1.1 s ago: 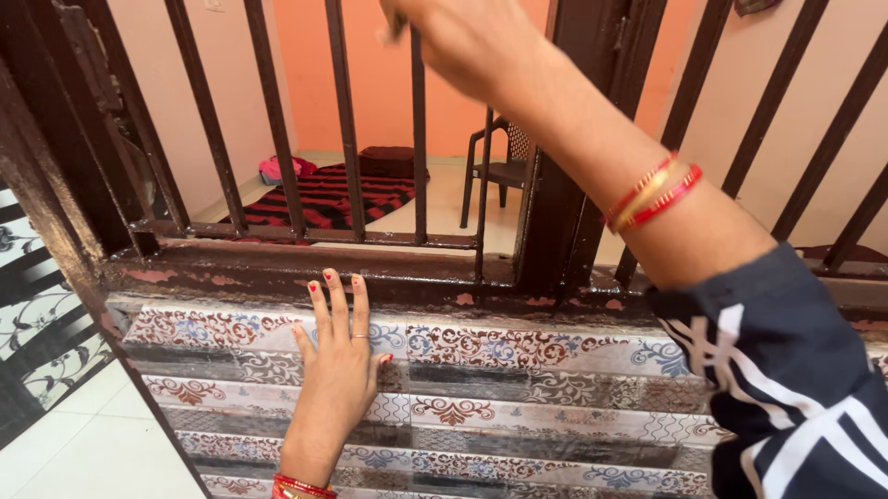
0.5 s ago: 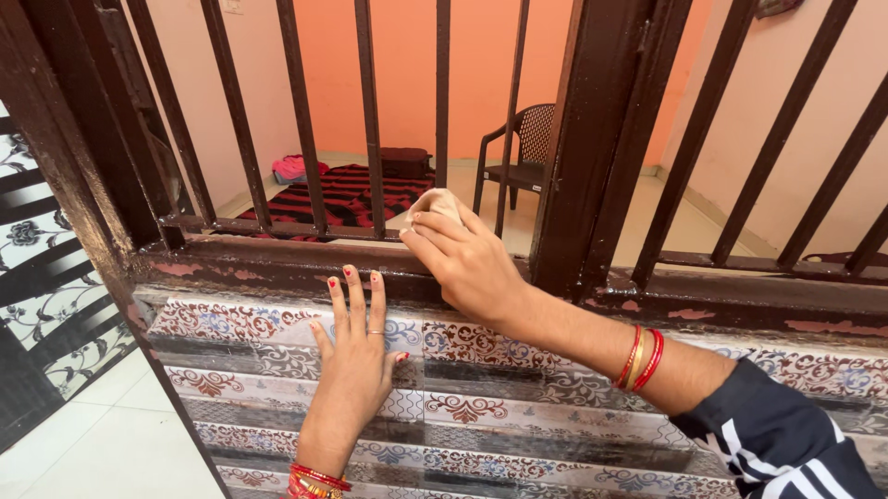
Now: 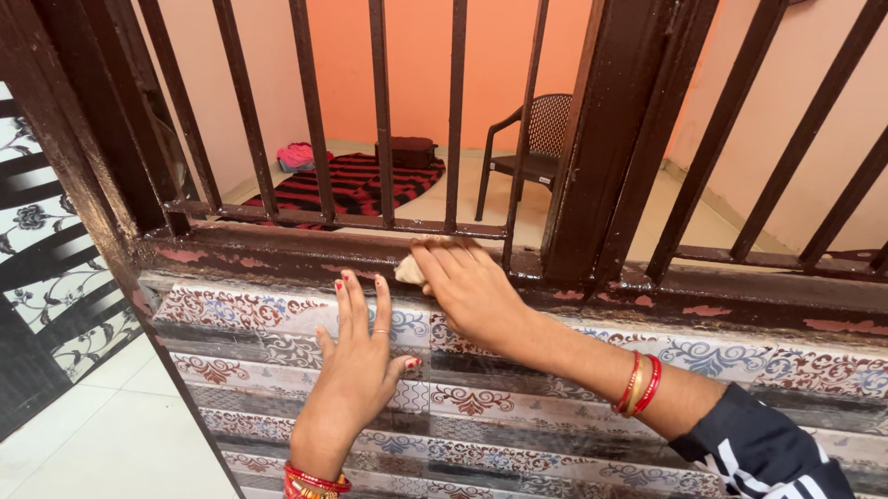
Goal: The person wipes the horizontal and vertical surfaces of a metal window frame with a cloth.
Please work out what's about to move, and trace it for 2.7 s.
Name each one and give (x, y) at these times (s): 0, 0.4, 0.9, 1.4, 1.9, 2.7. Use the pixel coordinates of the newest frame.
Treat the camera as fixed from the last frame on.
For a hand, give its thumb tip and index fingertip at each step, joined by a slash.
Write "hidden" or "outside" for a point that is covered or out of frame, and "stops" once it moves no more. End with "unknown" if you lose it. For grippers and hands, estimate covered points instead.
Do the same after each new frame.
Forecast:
small beige cloth: (412, 269) (307, 256) (188, 250) (303, 261) (442, 274) (300, 262)
left hand: (411, 354)/(379, 271) (364, 355)/(317, 302) (366, 358)/(340, 302) (380, 364)/(329, 308) (387, 368)/(323, 306) (383, 373)/(329, 308)
right hand: (432, 284)/(416, 245) (321, 277)/(320, 249) (222, 259)/(205, 230) (335, 277)/(328, 244) (478, 290)/(470, 258) (329, 284)/(307, 236)

